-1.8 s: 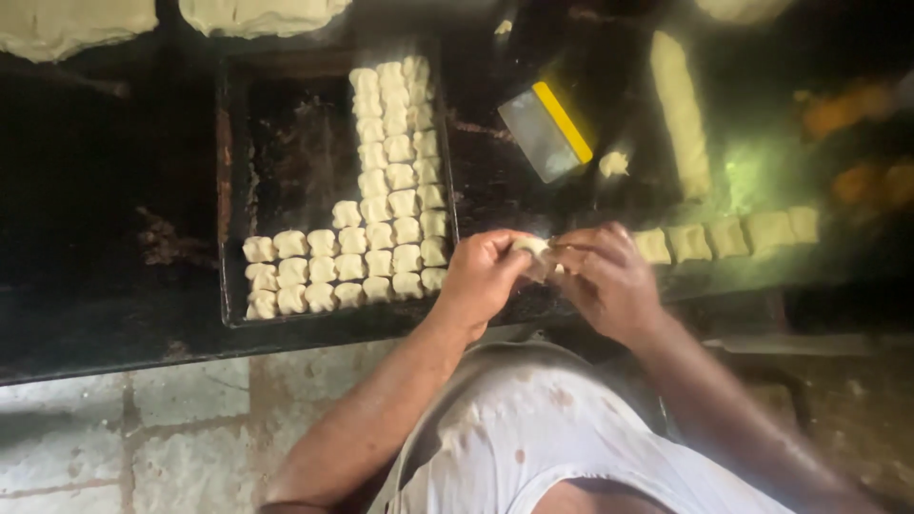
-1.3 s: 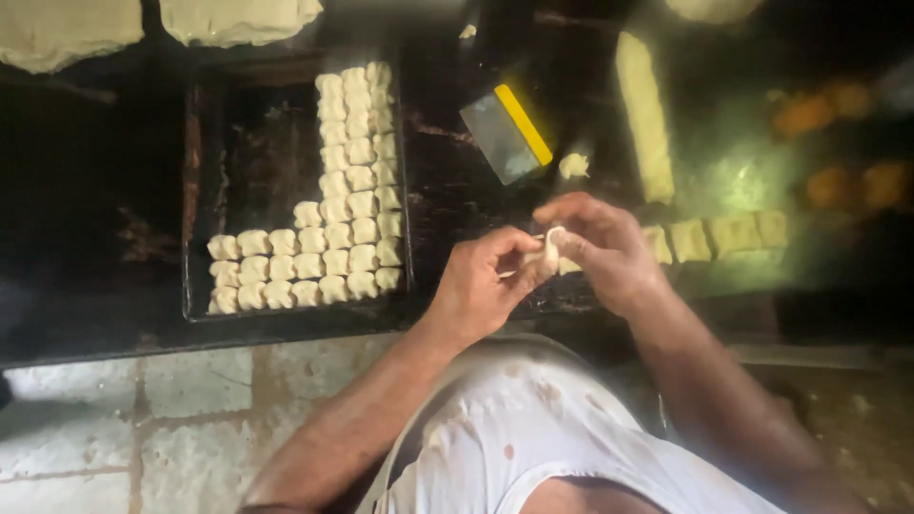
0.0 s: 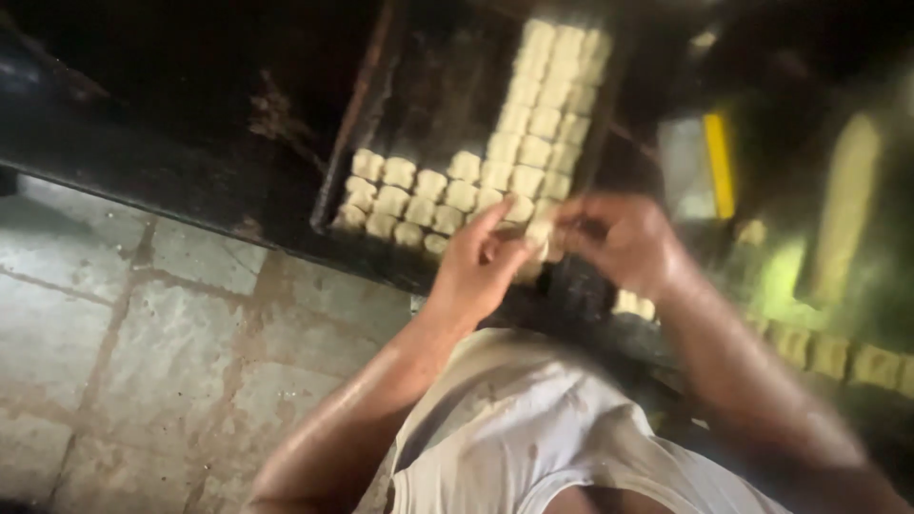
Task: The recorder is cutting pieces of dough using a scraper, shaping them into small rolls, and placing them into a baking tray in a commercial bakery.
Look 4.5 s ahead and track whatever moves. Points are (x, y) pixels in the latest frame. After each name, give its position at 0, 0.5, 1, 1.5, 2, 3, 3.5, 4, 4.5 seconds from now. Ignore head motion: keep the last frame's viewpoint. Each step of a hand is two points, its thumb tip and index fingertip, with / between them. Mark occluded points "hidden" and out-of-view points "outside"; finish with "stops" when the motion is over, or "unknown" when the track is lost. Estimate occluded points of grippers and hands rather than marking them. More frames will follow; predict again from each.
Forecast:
small dough piece: (541, 228) (474, 133) (511, 144) (504, 140) (496, 134) stops
small dough piece: (633, 301) (633, 301) (633, 301) (633, 301) (651, 280) (681, 270) (521, 238) (514, 119) (507, 103)
left hand: (526, 247)/(523, 210) (473, 148)/(486, 127) (501, 155)/(506, 143) (486, 129)/(484, 87) (611, 276)/(622, 269) (632, 277)/(648, 257) (536, 244)/(526, 197) (499, 106)/(501, 86) (493, 94)/(495, 89)
right hand: (555, 246)/(547, 225) (601, 139)/(590, 132) (758, 289)/(746, 268) (643, 275)/(650, 250) (637, 294)/(641, 263) (638, 300)/(652, 271) (570, 252)/(549, 223) (626, 124)/(611, 101) (755, 272)/(749, 254)

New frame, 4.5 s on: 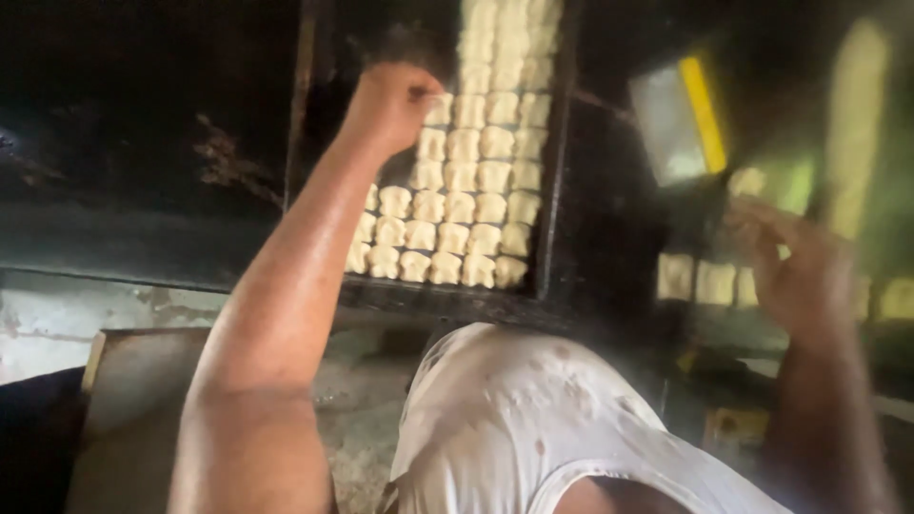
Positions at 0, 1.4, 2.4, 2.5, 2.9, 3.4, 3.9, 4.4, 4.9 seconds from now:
small dough piece: (437, 109) (370, 137) stops
small dough piece: (674, 277) (605, 259) (606, 279) (585, 280) (559, 257) (516, 254) (450, 260) (399, 105) (458, 79)
left hand: (435, 95)/(437, 89) (600, 266)/(602, 248) (589, 283)/(567, 279) (560, 266)/(536, 273) (542, 266)/(526, 265) (529, 246)/(543, 228) (493, 250)/(494, 247) (390, 115)/(383, 93) (456, 68)/(458, 62)
right hand: (747, 222)/(738, 203) (597, 249)/(598, 218) (624, 264)/(639, 250) (665, 333)/(673, 315) (593, 226)/(577, 193) (548, 289)/(551, 263) (520, 240)/(504, 233) (498, 88)/(477, 84) (751, 240)/(739, 231)

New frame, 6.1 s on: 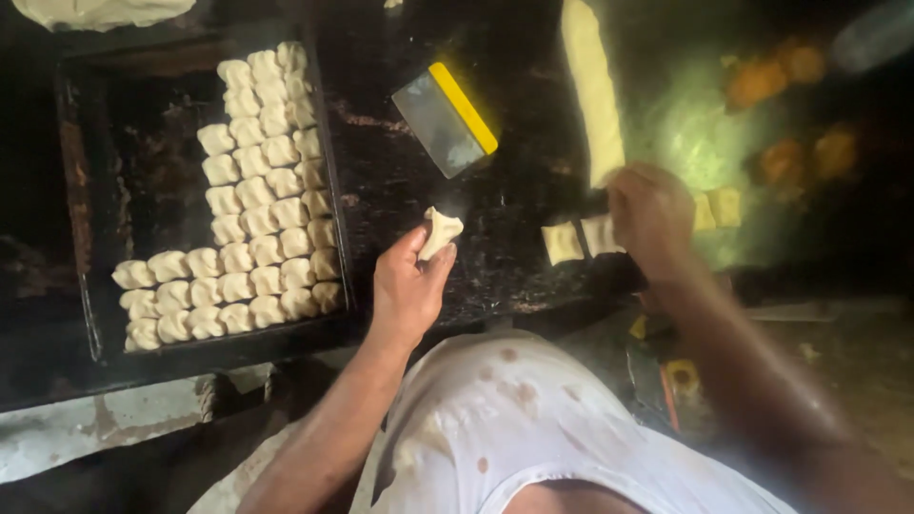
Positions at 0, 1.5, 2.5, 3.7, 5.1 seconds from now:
small dough piece: (438, 231) (459, 248) (299, 171) (235, 133) (235, 133)
small dough piece: (563, 243) hidden hidden (595, 240) (458, 256)
left hand: (451, 248)/(450, 227) (477, 266)/(449, 197) (299, 261)/(264, 218) (353, 149)/(349, 125) (457, 252)/(475, 235)
right hand: (612, 186)/(609, 185) (498, 232)/(495, 213) (354, 144)/(335, 147) (607, 235)/(611, 228) (475, 300)/(473, 256)

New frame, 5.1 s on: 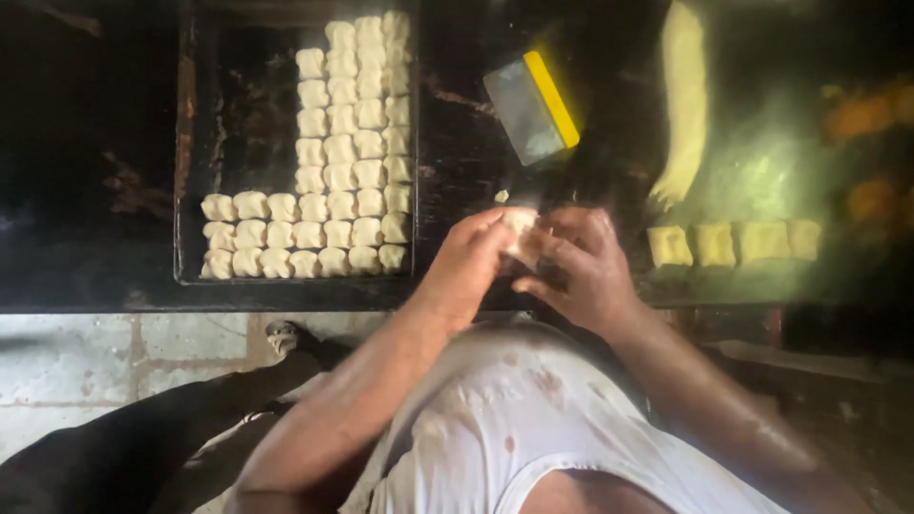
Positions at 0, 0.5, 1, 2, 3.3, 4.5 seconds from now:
small dough piece: (521, 234) (539, 236) (470, 216) (322, 62) (292, 58) (292, 58)
small dough piece: (670, 246) (670, 246) (670, 246) hidden (681, 273) (563, 266)
left hand: (515, 232)/(535, 218) (533, 252)/(511, 252) (491, 226)/(496, 209) (295, 275)/(282, 261) (498, 268)/(498, 248) (556, 283)/(542, 233)
right hand: (522, 284)/(531, 238) (560, 245)/(553, 227) (515, 246)/(510, 241) (375, 48)/(370, 31) (693, 265)/(691, 256) (581, 260)/(585, 244)

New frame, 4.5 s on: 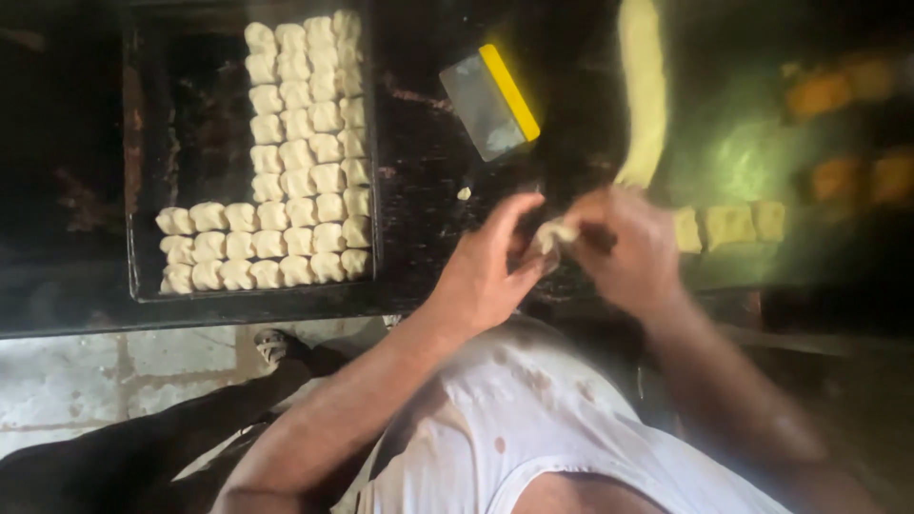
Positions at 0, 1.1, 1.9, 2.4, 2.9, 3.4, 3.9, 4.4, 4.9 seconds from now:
small dough piece: (554, 236) (465, 226) (178, 201) (262, 198) (233, 207) (195, 219) stops
small dough piece: (685, 228) (685, 228) (685, 228) (685, 228) (650, 252) (618, 274) (517, 255) (530, 262) (465, 253)
left hand: (548, 254)/(531, 205) (487, 239)/(494, 205) (257, 232)/(223, 191) (305, 195)/(316, 184) (270, 177)/(274, 161) (531, 272)/(530, 235) (508, 241)/(533, 242) (525, 276)/(515, 262) (481, 263)/(493, 246)
right hand: (572, 234)/(575, 217) (514, 271)/(498, 243) (294, 147)/(296, 152) (457, 171)/(445, 162) (733, 210)/(732, 195) (639, 270)/(644, 247) (520, 286)/(533, 244) (554, 263)/(543, 239) (501, 291)/(503, 275)

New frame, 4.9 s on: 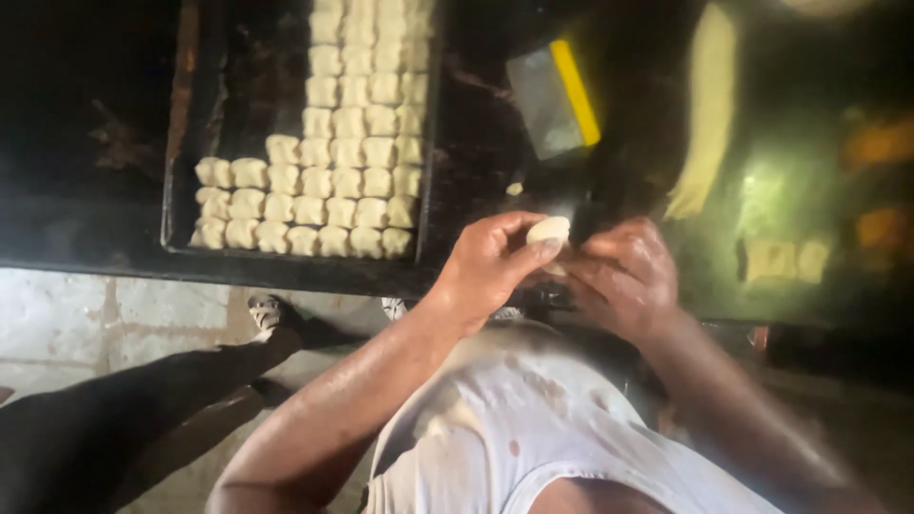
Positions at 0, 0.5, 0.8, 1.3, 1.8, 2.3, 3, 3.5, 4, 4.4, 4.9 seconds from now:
small dough piece: (548, 233) (405, 226) (305, 124) (360, 126) (326, 135) (281, 147) stops
small dough piece: (770, 260) (770, 260) (768, 258) (765, 257) (763, 255) (619, 291) (570, 280) (469, 232) (490, 243) (455, 247) (405, 238)
left hand: (549, 248)/(560, 233) (418, 231)/(400, 187) (298, 176)/(283, 148) (375, 122)/(388, 116) (329, 101)/(319, 57) (587, 306)/(585, 254) (576, 303)/(564, 264) (464, 240)/(446, 242) (503, 265)/(478, 199) (486, 243)/(497, 234) (442, 226)/(439, 210)
right hand: (562, 280)/(572, 263) (456, 208)/(451, 195) (365, 114)/(350, 105) (590, 197)/(580, 174) (766, 271)/(764, 251) (626, 293)/(619, 257) (578, 260)/(569, 232) (631, 420)/(606, 393) (526, 217)/(521, 201) (507, 273)/(501, 255) (570, 272)/(574, 242)

